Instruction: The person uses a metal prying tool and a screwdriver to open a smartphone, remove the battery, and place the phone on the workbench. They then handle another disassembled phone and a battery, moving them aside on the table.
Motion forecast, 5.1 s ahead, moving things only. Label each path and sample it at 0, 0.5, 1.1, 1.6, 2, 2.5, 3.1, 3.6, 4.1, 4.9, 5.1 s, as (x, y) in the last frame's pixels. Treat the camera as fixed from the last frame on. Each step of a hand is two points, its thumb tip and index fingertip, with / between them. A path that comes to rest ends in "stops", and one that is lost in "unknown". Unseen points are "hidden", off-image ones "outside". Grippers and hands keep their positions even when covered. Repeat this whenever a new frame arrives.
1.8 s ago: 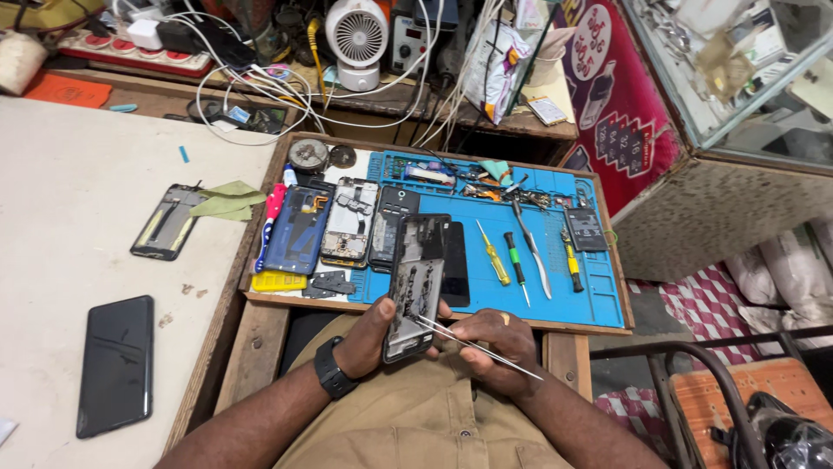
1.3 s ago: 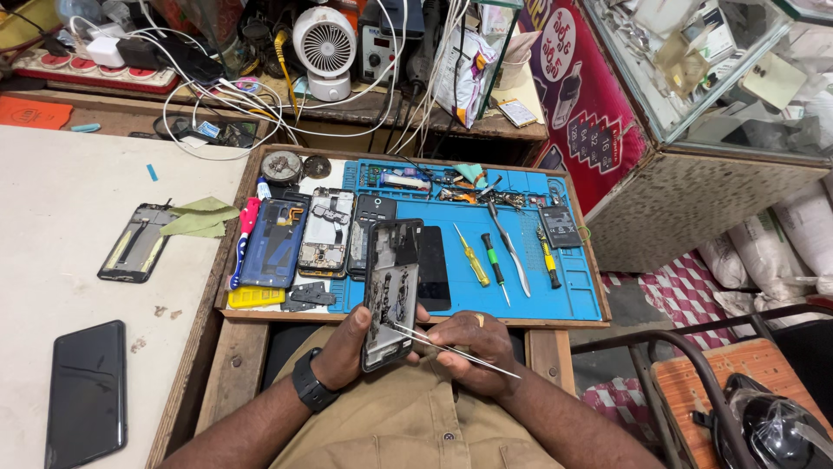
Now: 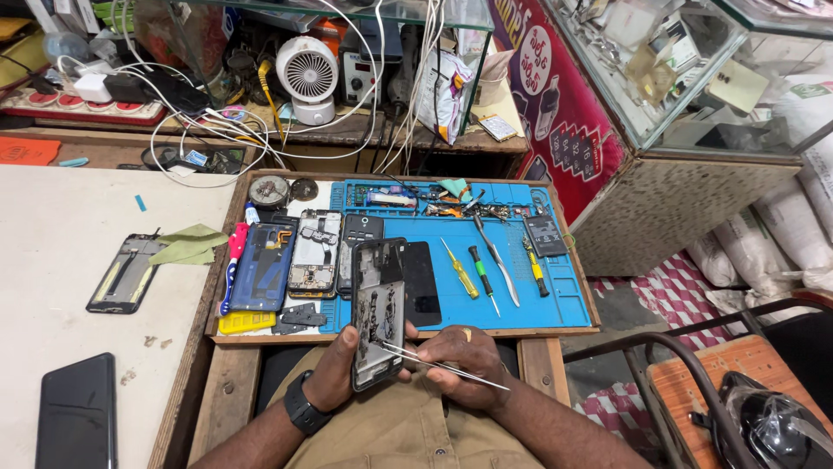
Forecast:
disassembled phone frame: (379, 313) (376, 315) (379, 317) (388, 328) (390, 328) (352, 315) (357, 314) (342, 299) (348, 303) (373, 317) (383, 324)
metal tweezers: (442, 365) (441, 369) (447, 367) (464, 344) (461, 335) (468, 306) (463, 300) (467, 303) (458, 311) (468, 327) (461, 327)
left hand: (347, 327)/(402, 316) (344, 327)/(400, 319) (345, 334)/(402, 314) (341, 354)/(414, 328) (344, 356)/(416, 332) (311, 356)/(397, 293) (325, 357)/(393, 289) (312, 322)/(377, 274) (311, 327)/(387, 280) (335, 349)/(411, 305) (340, 357)/(418, 312)
right hand: (432, 372)/(424, 355) (429, 377)/(422, 359) (437, 373)/(427, 355) (444, 339)/(448, 322) (441, 330)/(444, 312) (467, 297)/(453, 295) (468, 288)/(453, 295) (466, 293)/(452, 295) (447, 304)/(437, 302) (449, 329)/(446, 307) (441, 327)/(441, 307)

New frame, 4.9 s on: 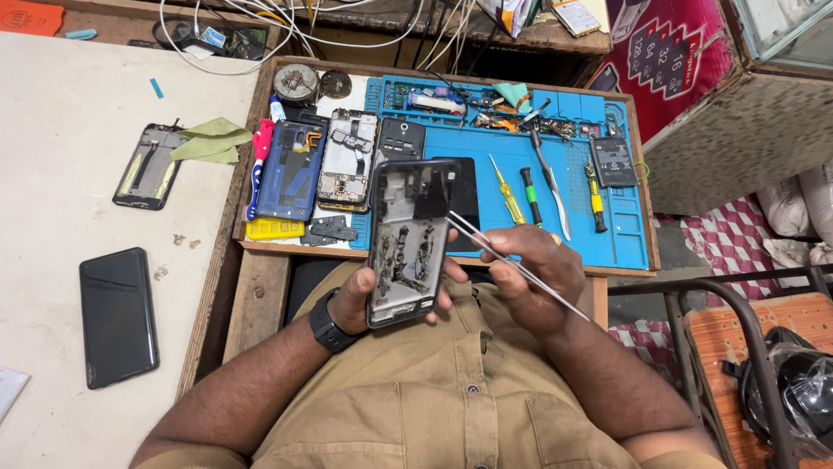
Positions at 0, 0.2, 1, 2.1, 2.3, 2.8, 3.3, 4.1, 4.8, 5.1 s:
disassembled phone frame: (409, 242) (419, 252) (432, 254) (428, 254) (431, 257) stops
metal tweezers: (518, 266) (511, 266) (535, 232) (523, 261) (528, 256) (532, 233) (537, 251) (541, 244) (536, 258) (541, 258)
left hand: (366, 275)/(450, 232) (371, 285)/(457, 241) (393, 303)/(454, 259) (382, 294)/(455, 254) (385, 298)/(458, 264) (397, 306)/(459, 264) (394, 300)/(460, 274) (401, 302)/(459, 269) stops
right hand: (495, 266)/(495, 241) (486, 262)/(490, 241) (521, 229)/(512, 220) (500, 261)/(505, 240) (508, 253)/(508, 232) (525, 229)/(519, 221) (527, 249)/(518, 233) (531, 239)/(523, 232) (519, 256)/(515, 238) (523, 253)/(522, 238)

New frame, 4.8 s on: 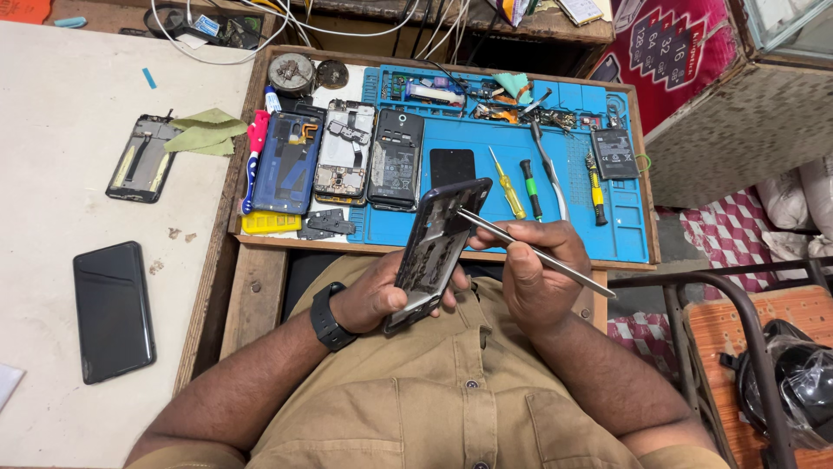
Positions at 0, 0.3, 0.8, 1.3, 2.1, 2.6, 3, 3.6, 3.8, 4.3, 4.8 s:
disassembled phone frame: (435, 254) (435, 254) (434, 254) (436, 255) (432, 255) (427, 251) (429, 254) (429, 255) (427, 252) (424, 246) (416, 234)
metal tweezers: (536, 253) (541, 252) (543, 254) (544, 255) (542, 257) (536, 253) (556, 248) (574, 244) (576, 245) (528, 282) (519, 294)
left hand: (394, 295)/(458, 261) (395, 296)/(461, 261) (393, 293)/(458, 256) (396, 297)/(459, 262) (387, 287)/(461, 251) (379, 279)/(465, 255) (377, 280)/(465, 263) (379, 277)/(465, 263) (377, 275)/(465, 260) (370, 270)/(453, 249) (391, 243)/(445, 238)
right hand: (519, 251)/(516, 232) (524, 247)/(522, 232) (527, 249)/(527, 233) (526, 248)/(524, 232) (520, 247)/(529, 226) (511, 245)/(517, 229) (527, 240)/(533, 224) (537, 243)/(537, 234) (538, 245)/(541, 231) (500, 274)/(504, 259) (487, 270)/(479, 258)

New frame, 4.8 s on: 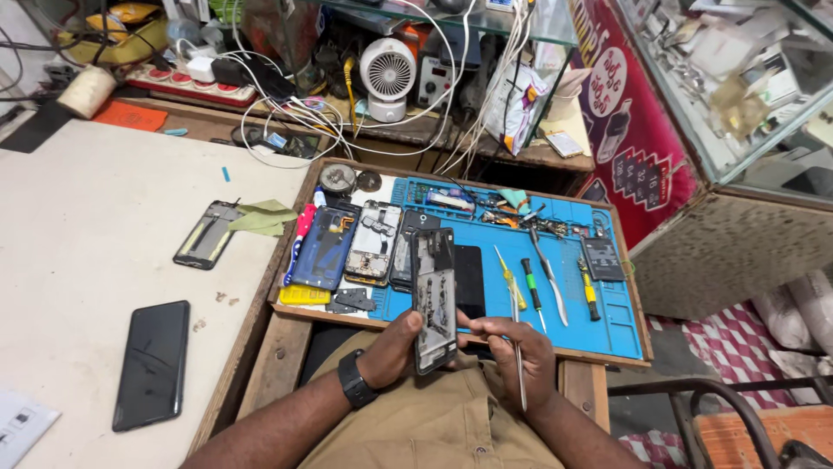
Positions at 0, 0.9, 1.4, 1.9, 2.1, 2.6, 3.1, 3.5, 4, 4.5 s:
disassembled phone frame: (435, 300) (441, 293) (464, 279) (476, 273) stops
metal tweezers: (518, 349) (513, 265) (493, 270) stops
left hand: (413, 310)/(457, 312) (440, 310)/(444, 303) (468, 306)/(458, 283) (444, 321)/(442, 296) (420, 350)/(425, 328) (427, 344)/(430, 331) (429, 339)/(448, 323) (423, 354)/(426, 346) (418, 357)/(424, 351) (414, 356)/(424, 351)
right hand: (493, 339)/(486, 328) (508, 301)/(495, 296) (480, 309)/(482, 289) (474, 336)/(475, 313) (473, 328)/(477, 310) (479, 320)/(484, 303) (481, 287)/(483, 260) (465, 51)/(463, 35) outside (477, 3)/outside

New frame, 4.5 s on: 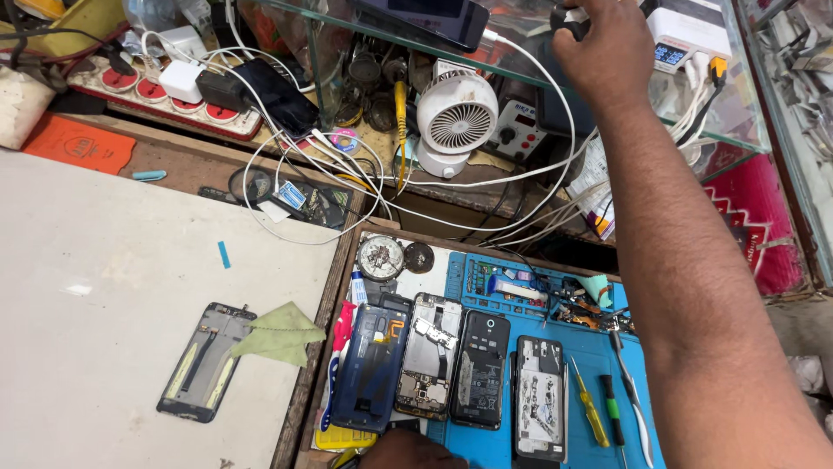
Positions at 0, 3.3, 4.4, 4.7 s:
left hand: outside outside outside outside/(416, 467)
right hand: (566, 39)/(573, 7) (569, 52)/outside outside/(566, 467) outside/(566, 468)

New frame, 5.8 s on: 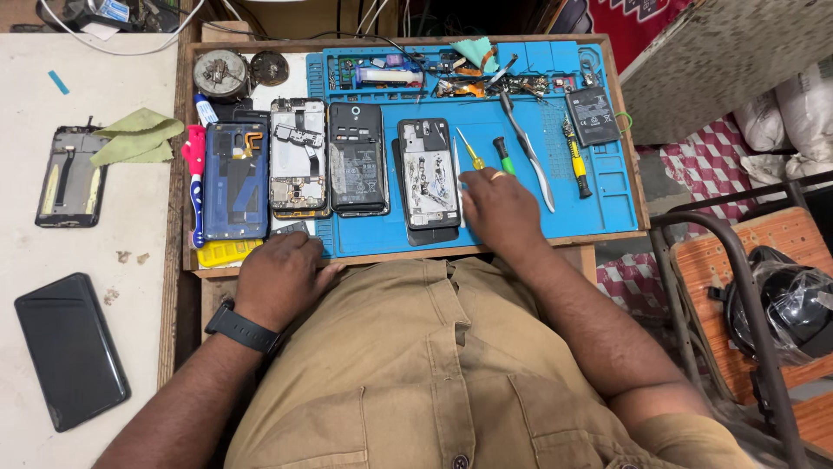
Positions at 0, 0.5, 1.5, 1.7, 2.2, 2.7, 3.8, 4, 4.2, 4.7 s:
disassembled phone frame: (429, 173) (429, 173) (429, 173) (429, 173) (429, 173) (400, 203) (349, 202) (350, 212) (346, 218) (334, 234)
metal tweezers: (459, 176) (468, 168) (459, 170) (461, 179) (449, 186) (442, 192) (473, 253) (445, 270) (436, 273) (430, 273)
left hand: (340, 269)/(315, 260) (338, 263)/(314, 261) (336, 271)/(315, 268) (334, 266)/(315, 263) (414, 262)/(403, 221) (407, 229)/(398, 216) (356, 268)/(358, 195) (342, 250)/(366, 196) (289, 226)/(384, 207) (282, 238)/(385, 218)
right hand: (468, 194)/(462, 179) (468, 203)/(467, 191) (475, 192)/(473, 175) (474, 198)/(479, 185) (455, 200)/(464, 199) (446, 206)/(445, 212) (468, 255)/(443, 222) (436, 273)/(415, 237) (430, 277)/(409, 243) (434, 269)/(436, 234)

